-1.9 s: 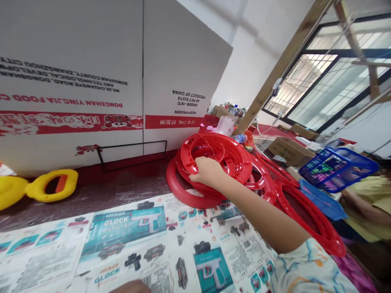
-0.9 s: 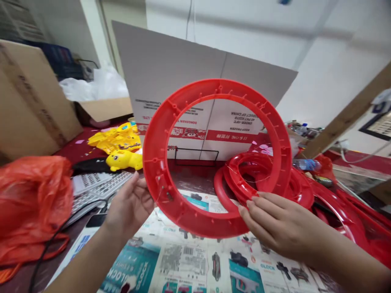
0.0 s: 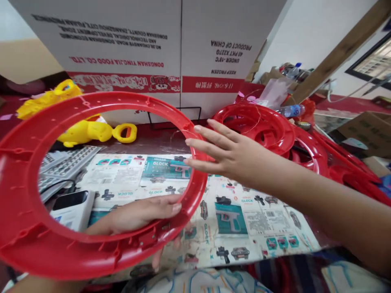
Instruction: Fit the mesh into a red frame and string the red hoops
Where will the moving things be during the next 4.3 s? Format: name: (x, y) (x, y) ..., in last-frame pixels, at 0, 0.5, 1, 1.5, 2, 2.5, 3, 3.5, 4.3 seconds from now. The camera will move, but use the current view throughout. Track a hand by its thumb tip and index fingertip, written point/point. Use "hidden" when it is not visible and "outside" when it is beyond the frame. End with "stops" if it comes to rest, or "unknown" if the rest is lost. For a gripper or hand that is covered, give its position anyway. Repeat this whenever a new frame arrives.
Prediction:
red plastic ring frame: (101, 181) (107, 180) (120, 191) (129, 191) (135, 189) (135, 193) (133, 193) (137, 185) (136, 189)
thin copper light wire: (192, 145) (185, 154) (188, 142) (193, 142) (195, 138) (193, 146) (190, 145) (194, 137) (198, 140)
left hand: (184, 208)/(194, 207) (181, 183)/(182, 181) (185, 194)/(187, 191) (181, 229)/(188, 195) (190, 218)/(193, 194) (191, 217)/(194, 199) (188, 221)/(194, 200) (186, 207)/(189, 197) (190, 210)/(192, 200)
right hand: (214, 165)/(190, 165) (186, 198)/(187, 200) (189, 208)/(192, 211) (190, 207)/(187, 212) (188, 208)/(187, 215) (187, 204)/(193, 218) (185, 209)/(189, 217) (189, 200)/(191, 208) (191, 198)/(195, 205)

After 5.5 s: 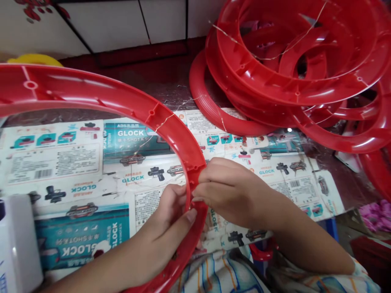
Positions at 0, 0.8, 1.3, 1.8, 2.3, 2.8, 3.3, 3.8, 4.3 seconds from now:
red plastic ring frame: (95, 187) (97, 198) (100, 194) (97, 201) (100, 195) (102, 197) (100, 200) (106, 202) (108, 203)
thin copper light wire: (192, 100) (192, 111) (189, 115) (187, 108) (184, 116) (193, 114) (179, 120) (177, 125) (175, 123)
left hand: (195, 204)/(190, 199) (195, 204)/(193, 181) (194, 224)/(193, 185) (194, 209)/(191, 168) (197, 224)/(199, 194) (196, 213)/(198, 177) (190, 228)/(199, 196) (196, 232)/(203, 199) (204, 204)/(206, 194)
right hand: (201, 192)/(202, 200) (197, 191)/(208, 197) (195, 182)/(205, 188) (199, 178)/(200, 185) (200, 184)/(199, 192) (202, 177)/(208, 186) (202, 186)/(199, 197) (197, 189)/(203, 195) (202, 186)/(201, 197)

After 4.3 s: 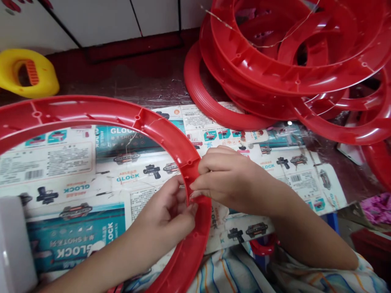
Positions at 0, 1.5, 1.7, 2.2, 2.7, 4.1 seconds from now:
red plastic ring frame: (99, 202) (105, 206) (99, 207) (103, 204) (101, 208) (106, 210)
thin copper light wire: (168, 116) (172, 129) (172, 129) (173, 125) (170, 129) (181, 154)
left hand: (202, 200)/(203, 190) (198, 217)/(198, 189) (195, 211)/(195, 187) (199, 193)/(199, 187) (196, 191)/(194, 174) (187, 230)/(195, 200)
right hand: (198, 182)/(198, 193) (196, 172)/(198, 180) (197, 171)/(197, 180) (197, 169)/(203, 178) (189, 176)/(198, 177) (190, 186)/(194, 195)

